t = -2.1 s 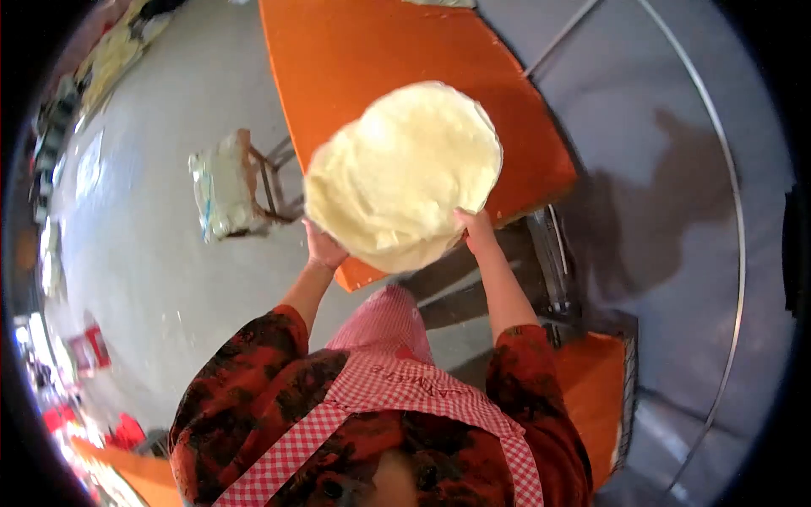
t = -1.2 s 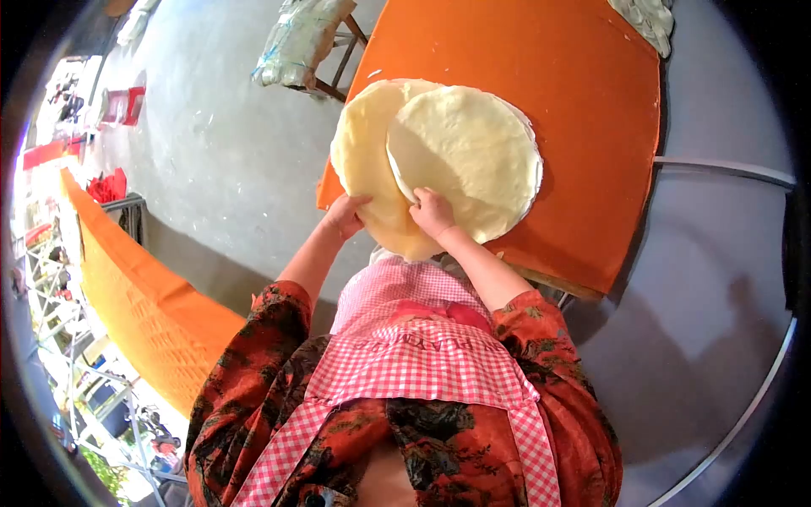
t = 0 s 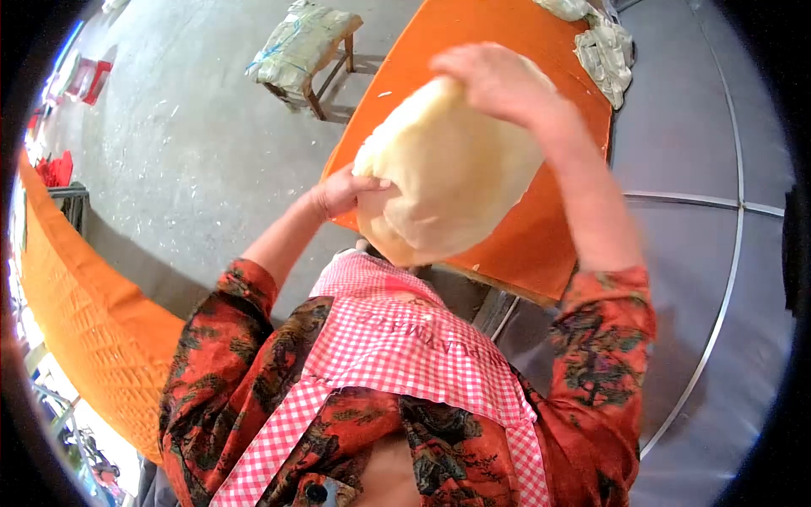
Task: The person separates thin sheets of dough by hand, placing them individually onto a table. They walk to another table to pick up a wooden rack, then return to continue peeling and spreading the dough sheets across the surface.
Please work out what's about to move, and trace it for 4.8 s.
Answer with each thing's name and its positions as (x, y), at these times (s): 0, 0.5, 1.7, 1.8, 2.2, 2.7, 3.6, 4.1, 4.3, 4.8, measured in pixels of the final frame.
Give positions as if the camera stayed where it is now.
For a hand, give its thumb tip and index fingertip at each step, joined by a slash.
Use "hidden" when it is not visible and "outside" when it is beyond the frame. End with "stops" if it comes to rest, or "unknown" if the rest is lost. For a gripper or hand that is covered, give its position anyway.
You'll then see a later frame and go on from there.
thin stack of yellowish dough sheets: (444, 171) (412, 171) (406, 183) (407, 182) (425, 166) (417, 178) stops
round dough sheet: hidden hidden (488, 160) (527, 172) (542, 224) stops
left hand: (387, 187)/(399, 165) (363, 201)/(371, 192) (373, 205)/(370, 191) (371, 202)/(366, 190) (371, 184)/(386, 176) (360, 195)/(377, 192) (373, 190)/(384, 188) (377, 189)/(380, 188) (385, 189)/(381, 183) (373, 188)/(376, 188)
right hand: (467, 84)/(449, 71) (376, 211)/(387, 190) (514, 204)/(510, 201) (546, 231)/(545, 226) (440, 224)/(423, 203) (383, 185)/(387, 189) (390, 200)/(394, 197) (384, 192)/(389, 193) (375, 177)/(385, 178) (373, 178)/(378, 181)

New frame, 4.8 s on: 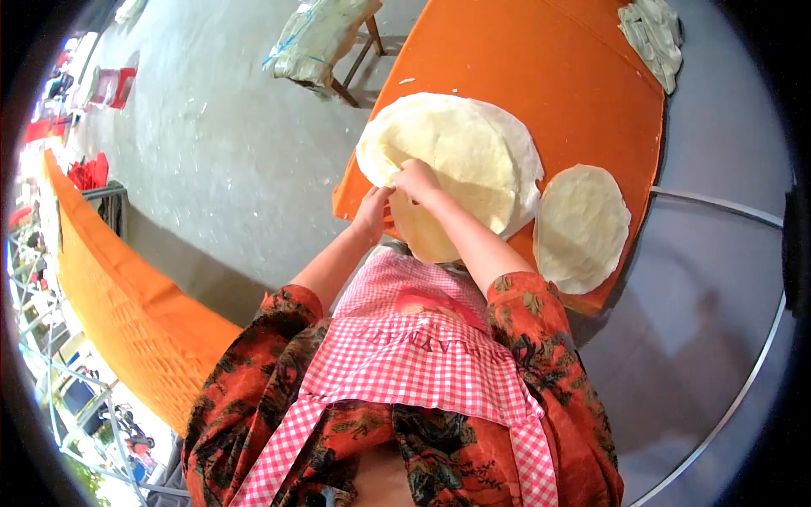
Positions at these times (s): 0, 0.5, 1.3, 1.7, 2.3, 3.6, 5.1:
thin stack of yellowish dough sheets: (441, 175) (434, 167) (446, 175) (383, 173) (329, 202) (236, 259) (405, 102)
round dough sheet: hidden (565, 137) (610, 147) stops
round dough sheet: hidden hidden hidden (463, 156) (500, 179) (517, 192) (517, 192)
whitish round dough sheet: (461, 169) (461, 169) (461, 169) (461, 169) (461, 169) (401, 116) (411, 182)
left hand: (390, 187)/(394, 187) (370, 189)/(388, 181) (403, 202)/(397, 190) (351, 198)/(350, 188) (261, 206)/(259, 194) (206, 266)/(202, 253) (356, 121)/(371, 125)
right hand: (390, 177)/(397, 177) (637, 154)/(631, 149) (403, 188)/(410, 183) (476, 118)/(467, 115) (515, 234)/(522, 228) (463, 158)/(459, 147) (374, 137)/(384, 131)

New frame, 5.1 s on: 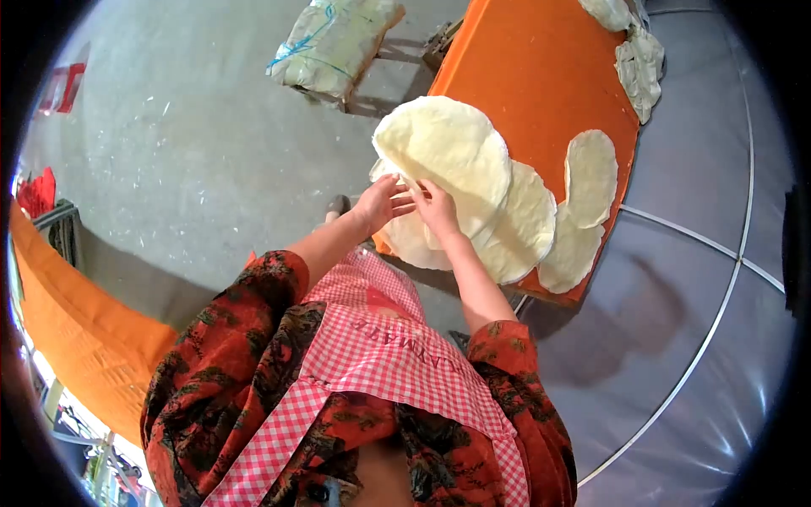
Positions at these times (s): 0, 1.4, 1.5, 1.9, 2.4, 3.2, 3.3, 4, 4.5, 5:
thin stack of yellowish dough sheets: (446, 158) (431, 182) (414, 164) (246, 131) (325, 52) (496, 68) (497, 70) (490, 82) (494, 79) (462, 20)
round dough sheet: hidden (456, 171) (462, 163) (456, 180) (446, 196) stops
left hand: (395, 175)/(406, 178) (402, 176)/(396, 173) (385, 162)/(381, 158) (197, 115)/(202, 100) (309, 22)/(314, 20) (456, 51)/(461, 55) (460, 51)/(462, 54) (454, 73)/(454, 68) (444, 76)/(447, 75) outside
right hand: (412, 193)/(418, 184) (462, 167)/(463, 171) (503, 160)/(501, 164) (518, 241)/(510, 241) (444, 156)/(476, 138) (463, 92)/(465, 86) (468, 89)/(466, 88) (477, 97)/(464, 98) (457, 75)/(459, 80) (584, 164)/(580, 164)

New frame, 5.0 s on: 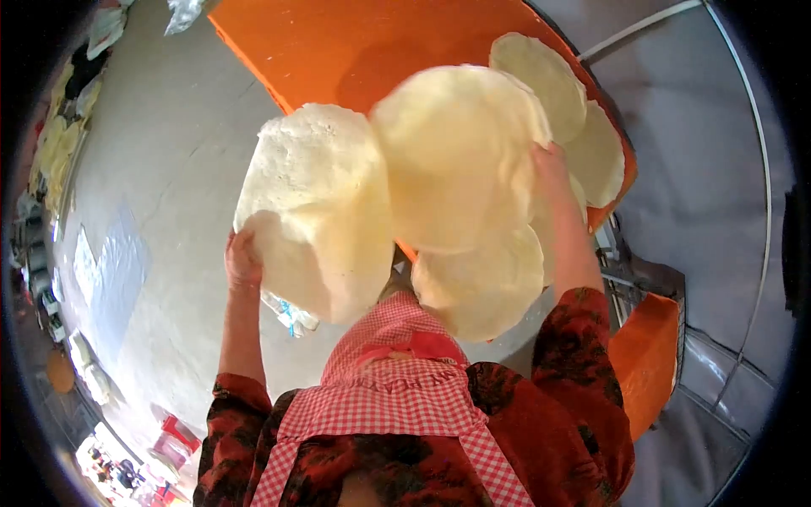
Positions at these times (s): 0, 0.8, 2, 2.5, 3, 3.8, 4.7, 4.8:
thin stack of yellowish dough sheets: (314, 209) (357, 147) hidden hidden hidden hidden hidden hidden
round dough sheet: (459, 158) (482, 154) hidden hidden hidden hidden hidden hidden
left hand: (249, 232)/(249, 217) (416, 226)/(421, 199) (397, 454)/(396, 450) outside unknown
right hand: (530, 147)/(527, 144) (548, 187)/(554, 179) (262, 383)/(262, 377) unknown

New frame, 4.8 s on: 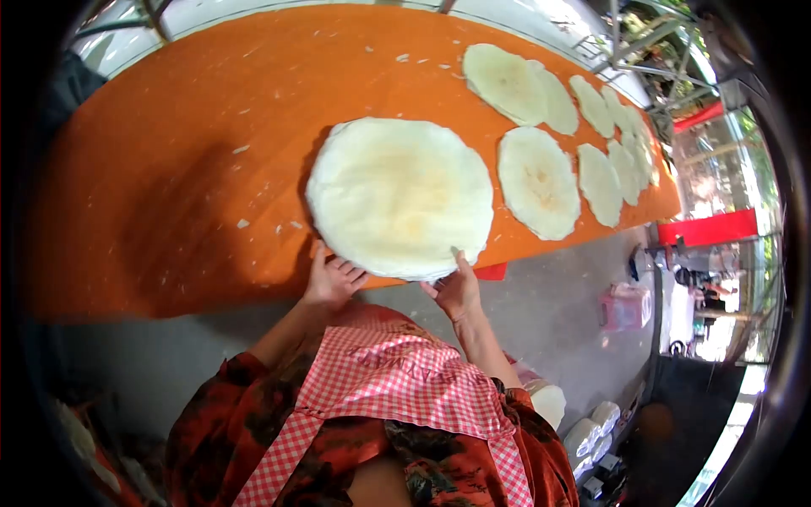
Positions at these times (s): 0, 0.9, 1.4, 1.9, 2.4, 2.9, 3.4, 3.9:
thick stack of white dough sheets: (400, 198) (232, 173) (227, 177) (241, 174) (246, 180) (209, 182) (214, 196) (211, 196)
round dough sheet: hidden hidden hidden hidden hidden hidden (242, 165) (408, 123)
left hand: (319, 239)/(355, 247) (175, 230)/(199, 208) (178, 245)/(193, 220) (217, 250)/(219, 240) (215, 245)/(218, 234) (151, 240)/(173, 219) (173, 244)/(179, 233) (150, 241)/(167, 226)
right hand: (462, 251)/(440, 251) (233, 240)/(240, 214) (226, 239)/(219, 219) (248, 209)/(247, 203) (435, 49)/(448, 40) (197, 244)/(196, 224) (256, 142)/(263, 151) (210, 245)/(203, 211)

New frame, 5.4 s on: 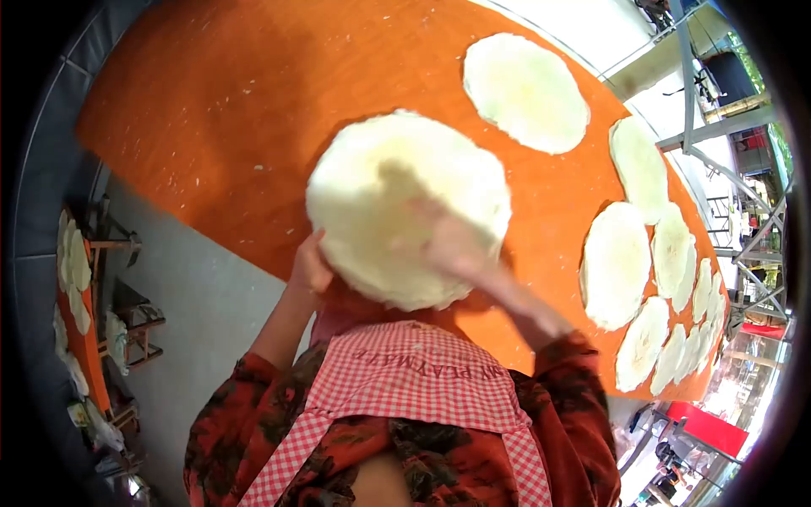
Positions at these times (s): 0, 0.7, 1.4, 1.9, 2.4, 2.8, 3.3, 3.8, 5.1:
thick stack of white dough sheets: (408, 209) (311, 199) (331, 192) (299, 174) (281, 169) (298, 169) (279, 156) (269, 155) (231, 135)
round dough sheet: hidden hidden (506, 200) (506, 228) stops
round dough sheet: hidden hidden hidden hidden hidden (318, 182) (393, 48) (408, 58) (408, 58)
left hand: (323, 228)/(339, 217) (249, 211)/(269, 193) (265, 207)/(274, 185) (238, 174)/(262, 170) (224, 179)/(246, 169) (247, 200)/(255, 175) (218, 197)/(220, 177) (209, 191)/(215, 172) (173, 169)/(182, 158)
right hand: (418, 222)/(430, 188) (273, 238)/(290, 226) (547, 280)/(546, 277) (255, 230)/(263, 205) (245, 219)/(255, 204) (280, 202)/(285, 198) outside (369, 128)/(373, 129) (423, 72)/(434, 65)

